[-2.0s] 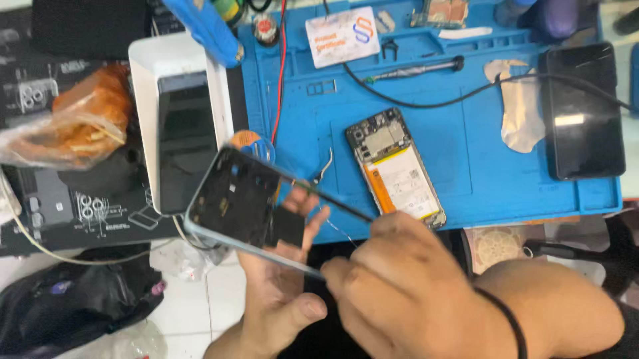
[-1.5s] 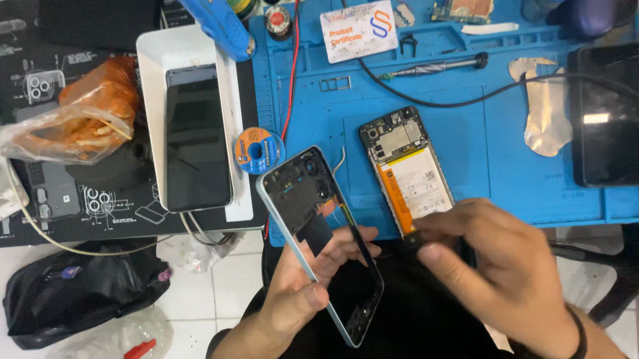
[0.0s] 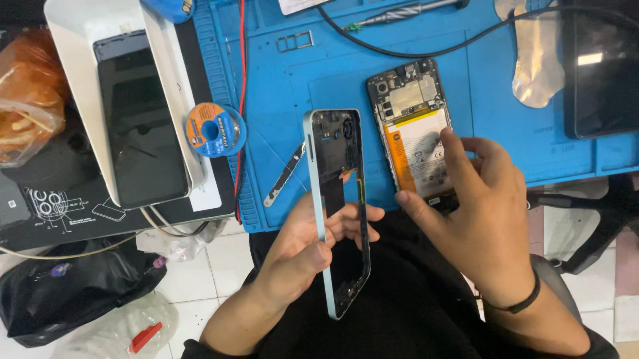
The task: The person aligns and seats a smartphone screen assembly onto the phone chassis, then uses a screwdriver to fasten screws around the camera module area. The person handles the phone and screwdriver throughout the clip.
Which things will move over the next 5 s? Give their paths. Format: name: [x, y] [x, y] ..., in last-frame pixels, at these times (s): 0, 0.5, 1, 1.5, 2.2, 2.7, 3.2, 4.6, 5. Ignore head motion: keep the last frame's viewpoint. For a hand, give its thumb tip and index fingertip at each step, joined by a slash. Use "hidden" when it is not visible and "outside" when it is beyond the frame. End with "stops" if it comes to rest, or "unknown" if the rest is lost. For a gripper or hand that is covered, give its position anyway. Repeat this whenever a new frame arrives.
light blue phone housing frame: [338, 207] [345, 212] [376, 210] [387, 208] [397, 190] [395, 159] [382, 164] [389, 185] [384, 196]
phone screen assembly with battery: [414, 138] [414, 138] [414, 138] [414, 138] [414, 138] [414, 138] [414, 138] [414, 179] [413, 187]
left hand: [320, 246]/[352, 181] [328, 257]/[361, 181] [377, 271]/[377, 180] [395, 269]/[378, 172] [408, 239]/[390, 154] [415, 189]/[384, 133] [397, 197]/[378, 144] [423, 268]/[385, 166] [419, 277]/[387, 170]
right hand: [403, 198]/[448, 134] [425, 174]/[446, 137] [418, 185]/[428, 170] [431, 175]/[445, 158] [405, 150]/[419, 135] [388, 125]/[410, 101] [403, 175]/[466, 89] [410, 199]/[431, 185] [408, 208]/[427, 188]

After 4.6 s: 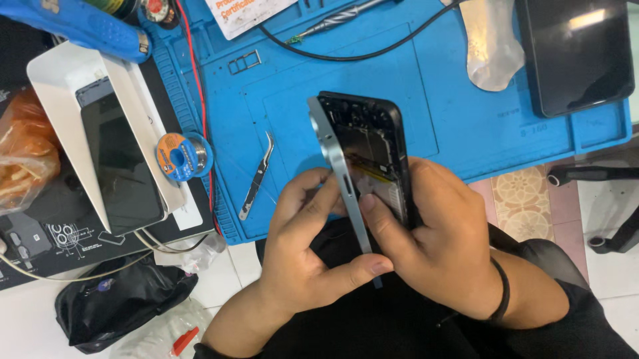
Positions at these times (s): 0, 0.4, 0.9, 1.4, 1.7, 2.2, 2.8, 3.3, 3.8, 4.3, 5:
light blue phone housing frame: [346, 189] [343, 200] [342, 203] [341, 205] [341, 208] [336, 210] [337, 211] [330, 217] [332, 223] [328, 227] [324, 227]
phone screen assembly with battery: [373, 179] [372, 188] [372, 190] [370, 194] [370, 197] [367, 199] [367, 202] [363, 206] [362, 213] [362, 217] [355, 219]
left hand: [386, 268]/[342, 170] [384, 277]/[343, 175] [386, 280]/[345, 176] [382, 280]/[346, 184] [383, 281]/[350, 189] [383, 287]/[349, 189] [387, 289]/[350, 198] [384, 299]/[353, 202] [382, 302]/[339, 202] [379, 301]/[342, 204] [380, 306]/[335, 208]
right hand: [370, 200]/[388, 185] [366, 210]/[381, 189] [367, 209]/[376, 185] [365, 214]/[374, 191] [365, 219]/[373, 191] [362, 221]/[375, 197] [364, 223]/[375, 200] [361, 228]/[378, 216] [359, 236]/[374, 221] [360, 237]/[373, 221] [353, 241]/[372, 234]

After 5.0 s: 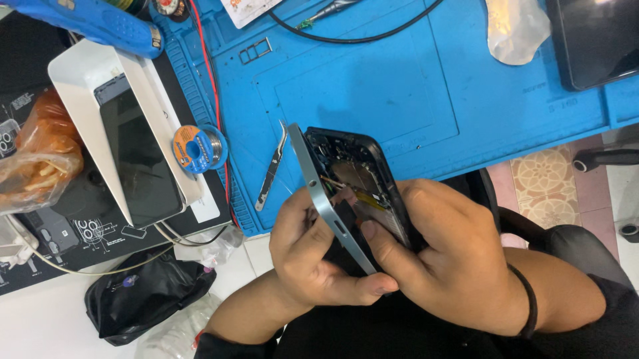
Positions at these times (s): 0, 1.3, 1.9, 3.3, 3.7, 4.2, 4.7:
light blue phone housing frame: [337, 213] [339, 203] [344, 204] [335, 206] [339, 202] [345, 197] [347, 182]
phone screen assembly with battery: [369, 204] [369, 196] [371, 193] [361, 199] [367, 193] [370, 188] [364, 177]
left hand: [397, 292]/[349, 194] [384, 284]/[339, 193] [389, 287]/[317, 190] [391, 291]/[349, 188] [386, 280]/[341, 185] [381, 273]/[313, 174] [382, 239]/[320, 156]
right hand: [367, 227]/[388, 219] [368, 217]/[380, 198] [370, 214]/[381, 193] [365, 221]/[378, 213] [368, 211]/[380, 197] [367, 205]/[378, 190] [372, 186]/[373, 182]

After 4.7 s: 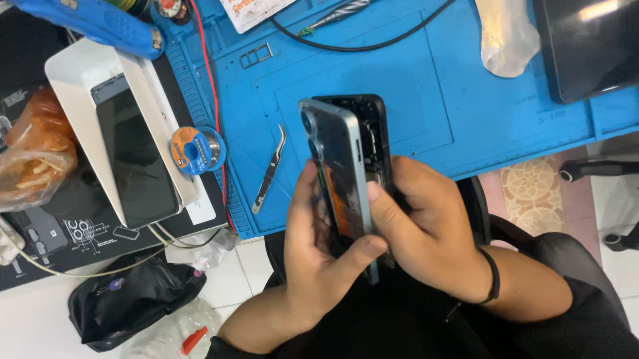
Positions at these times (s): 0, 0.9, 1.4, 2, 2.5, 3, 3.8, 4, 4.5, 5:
light blue phone housing frame: [342, 187] [379, 154] [383, 160] [387, 159] [394, 183] [416, 299] [397, 289] [395, 270] [371, 220] [383, 217]
phone screen assembly with battery: [359, 182] [378, 157] [383, 163] [387, 162] [393, 185] [413, 303] [395, 291] [393, 272] [370, 223] [382, 219]
left hand: [377, 244]/[317, 161] [330, 168]/[337, 141] [329, 166]/[354, 158] [333, 165]/[361, 152] [344, 178]/[374, 171] [379, 272]/[391, 275] [349, 275]/[370, 274] [342, 256]/[368, 252] [315, 212]/[349, 207] [327, 211]/[359, 205]
right hand: [367, 191]/[369, 188] [412, 137]/[386, 139] [429, 130]/[393, 145] [441, 117]/[427, 141] [472, 110]/[460, 155] [464, 263]/[495, 267] [487, 301]/[501, 297] [475, 285]/[454, 270] [411, 249]/[395, 230] [421, 211]/[396, 203]

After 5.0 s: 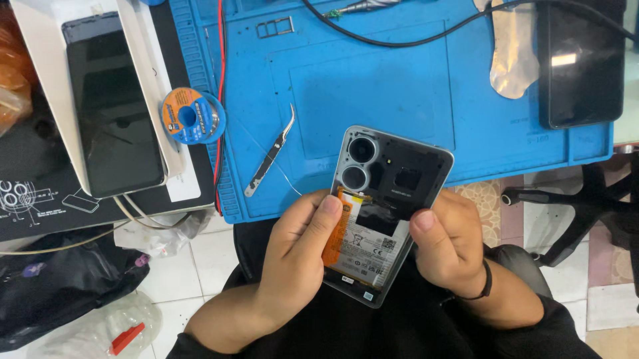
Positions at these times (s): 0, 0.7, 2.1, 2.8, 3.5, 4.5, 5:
light blue phone housing frame: [381, 214] [367, 165] [340, 123] [337, 130] [362, 154] [315, 104] [320, 124]
phone screen assembly with battery: [380, 216] [366, 168] [336, 126] [332, 130] [358, 154] [310, 105] [318, 124]
left hand: [328, 203]/[358, 201] [307, 169]/[334, 168] [289, 111]/[338, 92] [348, 126]/[320, 76] [371, 148]/[352, 94] [316, 98]/[279, 32] [331, 118]/[280, 52]
right hand: [421, 212]/[393, 203] [388, 242]/[367, 212] [380, 194]/[369, 214] [367, 210]/[412, 207] [383, 139]/[436, 156] [353, 179]/[400, 181] [353, 171]/[403, 174]

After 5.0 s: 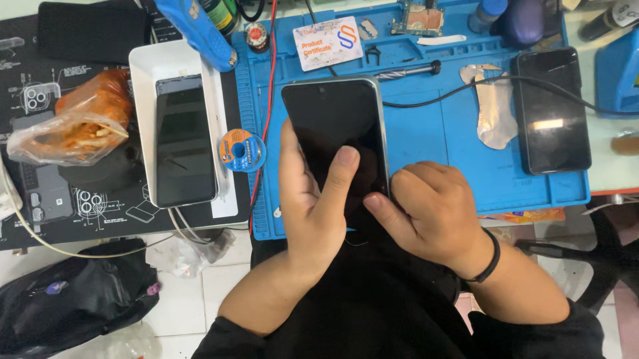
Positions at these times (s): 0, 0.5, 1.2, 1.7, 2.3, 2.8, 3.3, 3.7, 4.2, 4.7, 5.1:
light blue phone housing frame: [341, 160] [347, 162] [349, 150] [349, 150] [348, 144] [337, 142] [344, 140] [351, 135] [415, 164] [426, 163] [386, 164]
phone screen assembly with battery: [339, 160] [347, 163] [348, 152] [347, 150] [343, 146] [332, 145] [337, 144] [345, 138] [411, 168] [424, 169] [385, 166]
left hand: [350, 154]/[315, 107] [361, 166]/[305, 116] [367, 155]/[309, 109] [353, 136]/[332, 101] [334, 134]/[322, 103] [327, 127]/[322, 111] [344, 128]/[326, 110] [341, 122]/[337, 114] [391, 175]/[390, 131] [408, 187]/[400, 138] [387, 153]/[385, 132]
right hand: [366, 200]/[407, 205] [363, 224]/[402, 215] [373, 222]/[409, 227] [387, 220]/[424, 236] [378, 224]/[417, 233] [363, 216]/[382, 211] [383, 216]/[414, 222] [375, 214]/[407, 199] [407, 192]/[457, 181] [456, 183]/[459, 157] [399, 194]/[440, 165]

